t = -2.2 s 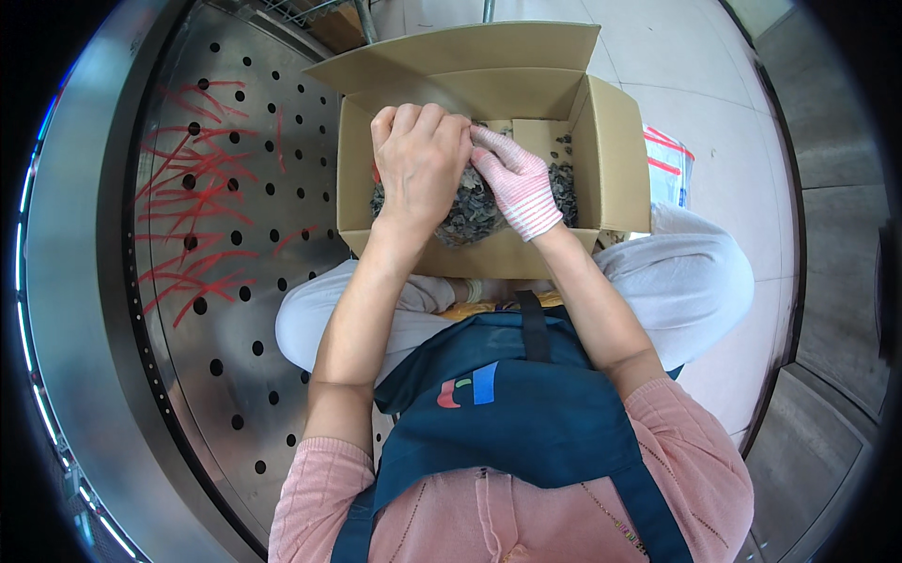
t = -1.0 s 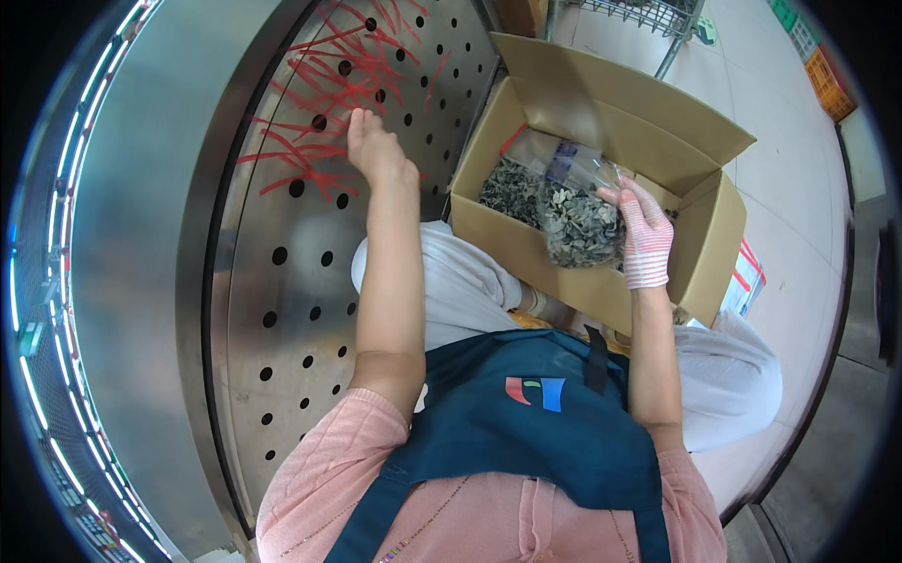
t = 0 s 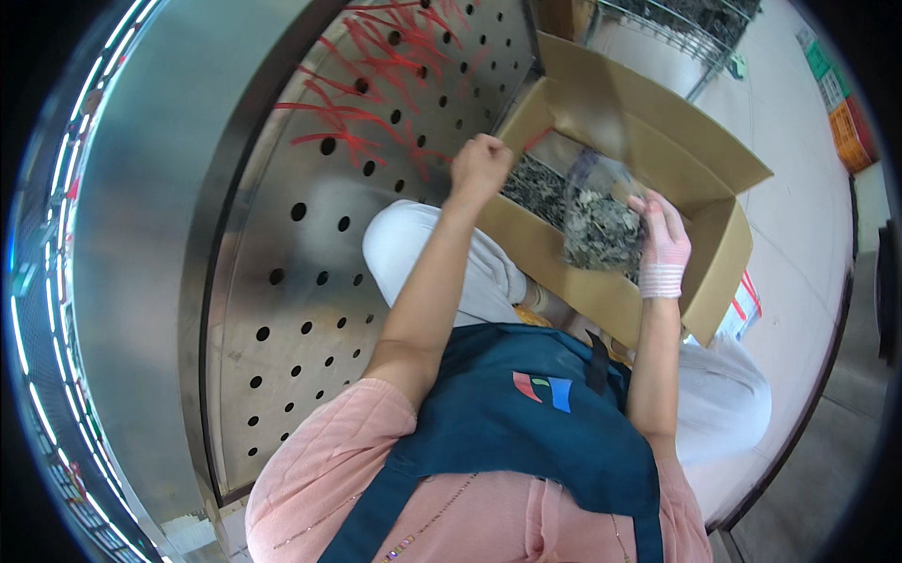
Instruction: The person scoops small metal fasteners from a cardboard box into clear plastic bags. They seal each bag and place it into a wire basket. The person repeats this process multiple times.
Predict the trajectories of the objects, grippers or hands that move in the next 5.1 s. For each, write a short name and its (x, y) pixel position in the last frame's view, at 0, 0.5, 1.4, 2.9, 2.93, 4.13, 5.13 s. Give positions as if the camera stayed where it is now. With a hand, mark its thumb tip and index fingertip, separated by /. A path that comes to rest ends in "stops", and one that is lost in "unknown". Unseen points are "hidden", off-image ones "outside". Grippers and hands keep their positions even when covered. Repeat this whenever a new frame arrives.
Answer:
clear plastic bag of dark pieces: (603, 220) (609, 234) (609, 235) (603, 243) stops
left hand: (510, 158)/(503, 148) (602, 212)/(606, 175) (577, 178)/(587, 175) (572, 188)/(583, 189) (573, 188)/(583, 189) (569, 191)/(578, 196) (581, 190)/(581, 197)
right hand: (659, 208)/(650, 198) (660, 207)/(651, 197) (657, 199)/(650, 198) (648, 212)/(647, 206) (649, 212)/(647, 208) (651, 214)/(632, 210) (610, 213)/(663, 204)

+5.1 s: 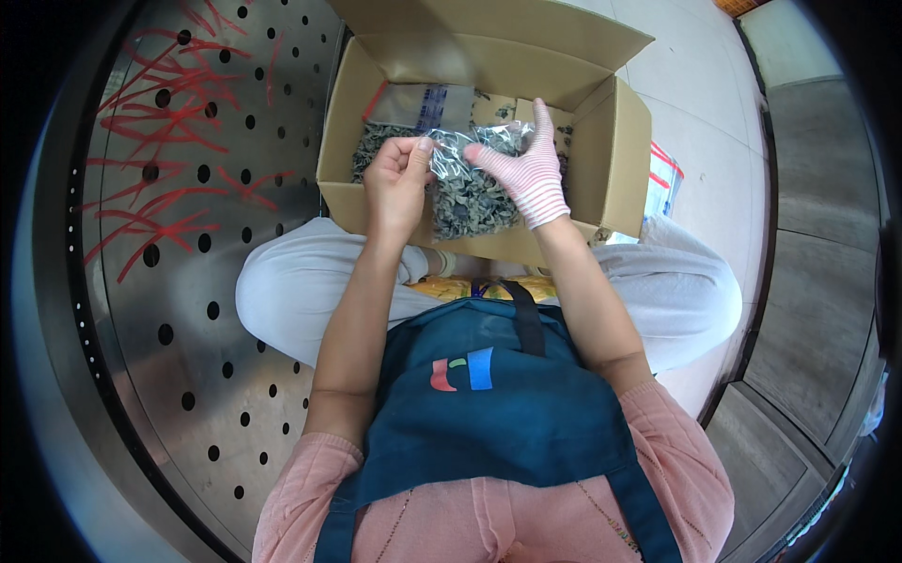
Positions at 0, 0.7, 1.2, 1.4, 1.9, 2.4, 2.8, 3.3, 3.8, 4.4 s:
clear plastic bag of dark pieces: (474, 183) (471, 181) (468, 179) (469, 174) (452, 135) (449, 100) (441, 18) hidden hidden hidden
left hand: (424, 139)/(430, 146) (420, 140)/(423, 144) (397, 129)/(413, 135) (454, 150)/(447, 134) (459, 152)/(449, 128) (465, 142)/(440, 98) (388, 93)/(422, 79) (446, 109)/(467, 114) (458, 150)/(430, 169) (439, 136)/(435, 128)
right hand: (468, 148)/(528, 108) (498, 134)/(496, 125) (520, 123)/(504, 122) (525, 120)/(507, 120) (473, 157)/(477, 141) (481, 144)/(494, 112) (506, 58)/(525, 18) unknown

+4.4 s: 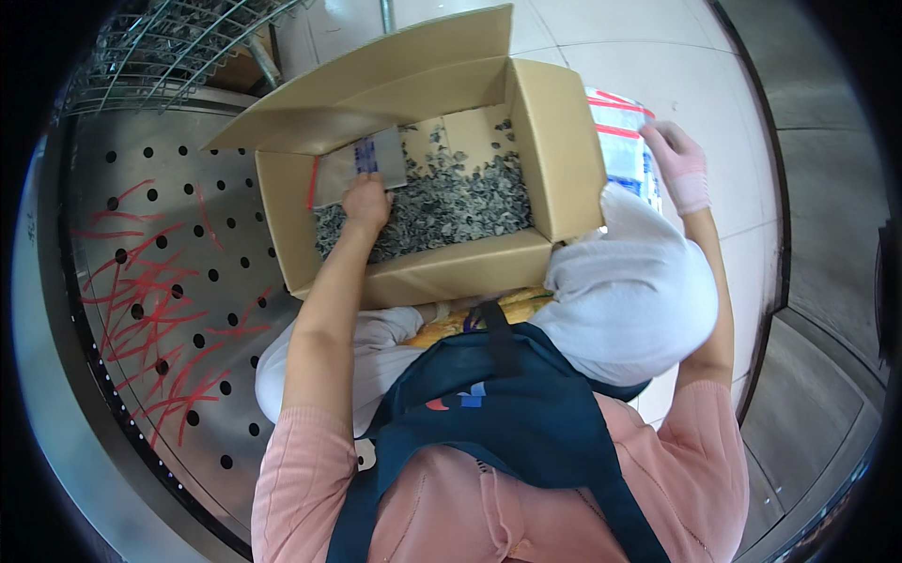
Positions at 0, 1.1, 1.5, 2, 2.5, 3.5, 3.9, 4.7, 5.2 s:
clear plastic bag with red seal strip: (624, 134) (419, 155) (395, 180) (367, 160) (427, 227) (412, 201) (432, 203) (407, 206) (333, 189)
left hand: (384, 190)/(378, 183) (407, 147)/(404, 144) (339, 192)/(320, 185) (327, 176)/(337, 164) (416, 207)/(416, 189) (378, 200)/(376, 191) (412, 214)/(411, 193) (371, 221)/(374, 204) (314, 231)/(311, 208)
right hand: (646, 131)/(646, 130) (390, 131)/(405, 144) (457, 153)/(442, 142) (480, 144)/(492, 130) (422, 201)/(417, 209) (425, 198)/(443, 184) (428, 197)/(441, 197) (441, 216)/(442, 192) (399, 241)/(399, 203)

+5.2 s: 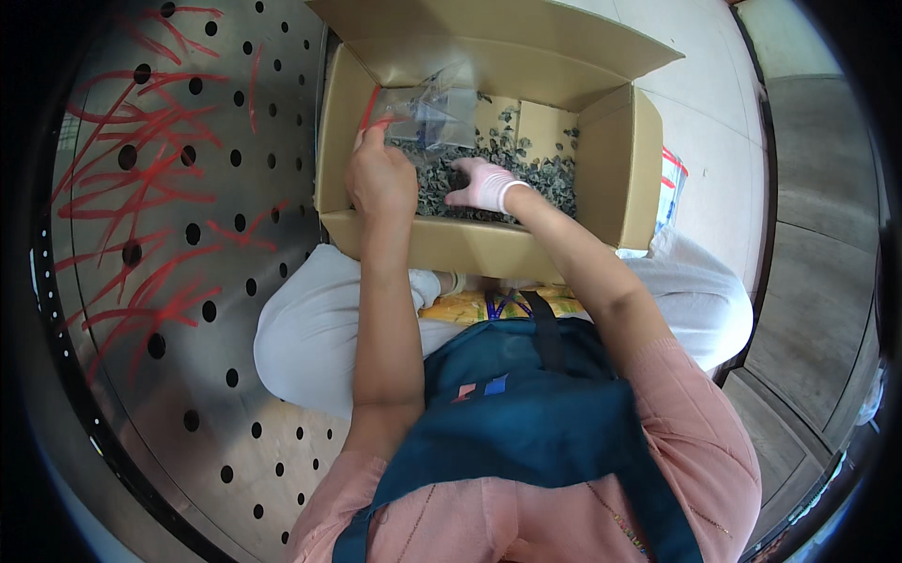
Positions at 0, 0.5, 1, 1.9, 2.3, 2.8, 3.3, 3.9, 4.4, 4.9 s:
clear plastic bag with red seal strip: (430, 115) (423, 119) (436, 124) (445, 134) (443, 138) (490, 162) (495, 167) (497, 166) (468, 151) (466, 149)
left hand: (388, 150)/(392, 126) (386, 151)/(393, 125) (402, 153)/(412, 125) (421, 159)/(413, 124) (427, 159)/(413, 123) (479, 168)/(473, 125) (485, 174)/(480, 123) (492, 172)/(479, 127) (453, 158)/(436, 113) (459, 162)/(450, 123)
right hand: (447, 200)/(453, 164) (443, 214)/(442, 159) (449, 215)/(447, 173) (463, 220)/(467, 197) (493, 177)/(492, 165) (527, 131)/(508, 129) (500, 128)/(497, 121) (486, 120)/(483, 119) (485, 165)/(499, 143) (483, 172)/(483, 137)

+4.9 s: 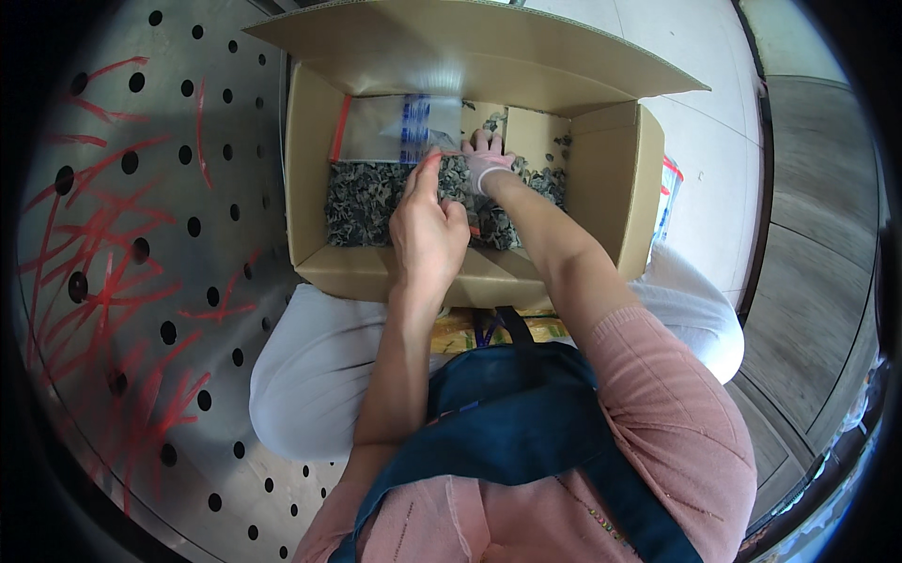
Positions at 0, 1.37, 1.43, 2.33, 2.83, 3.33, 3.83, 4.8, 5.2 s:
clear plastic bag with red seal strip: (451, 183) (461, 197) (460, 195) (477, 202) (475, 197) (465, 190) stops
left hand: (443, 199)/(432, 152) (448, 209)/(431, 164) (449, 208)/(431, 162) (474, 218)/(456, 158) (474, 217)/(452, 160) (452, 210)/(429, 157) (457, 213)/(434, 167) (450, 207)/(425, 160) (464, 210)/(433, 157)
right hand: (469, 182)/(468, 142) (496, 225)/(491, 215) (498, 219)/(492, 209) (480, 169)/(479, 161) (483, 144)/(478, 146) (551, 133)/(568, 123) (515, 164)/(547, 138) (525, 219)/(531, 196) (518, 176)/(513, 173)

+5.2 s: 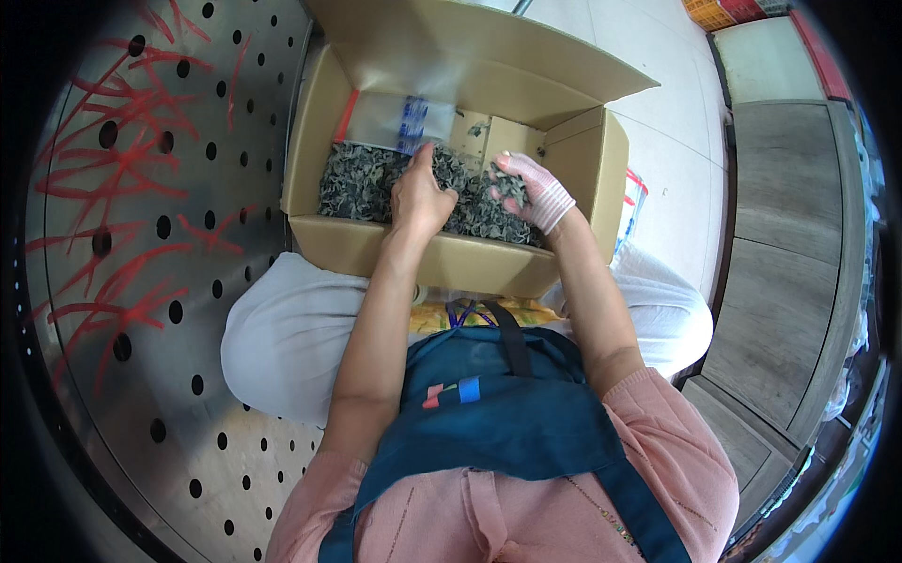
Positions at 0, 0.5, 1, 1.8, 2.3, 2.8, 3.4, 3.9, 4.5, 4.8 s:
right hand: (499, 159)/(494, 162) (437, 138)/(447, 137) (459, 140)/(459, 135) (508, 153)/(516, 140) (475, 207)/(485, 196) (482, 231)/(492, 222) (494, 187)/(496, 187) (453, 144)/(452, 147) (482, 128)/(478, 131) (525, 140)/(532, 131)

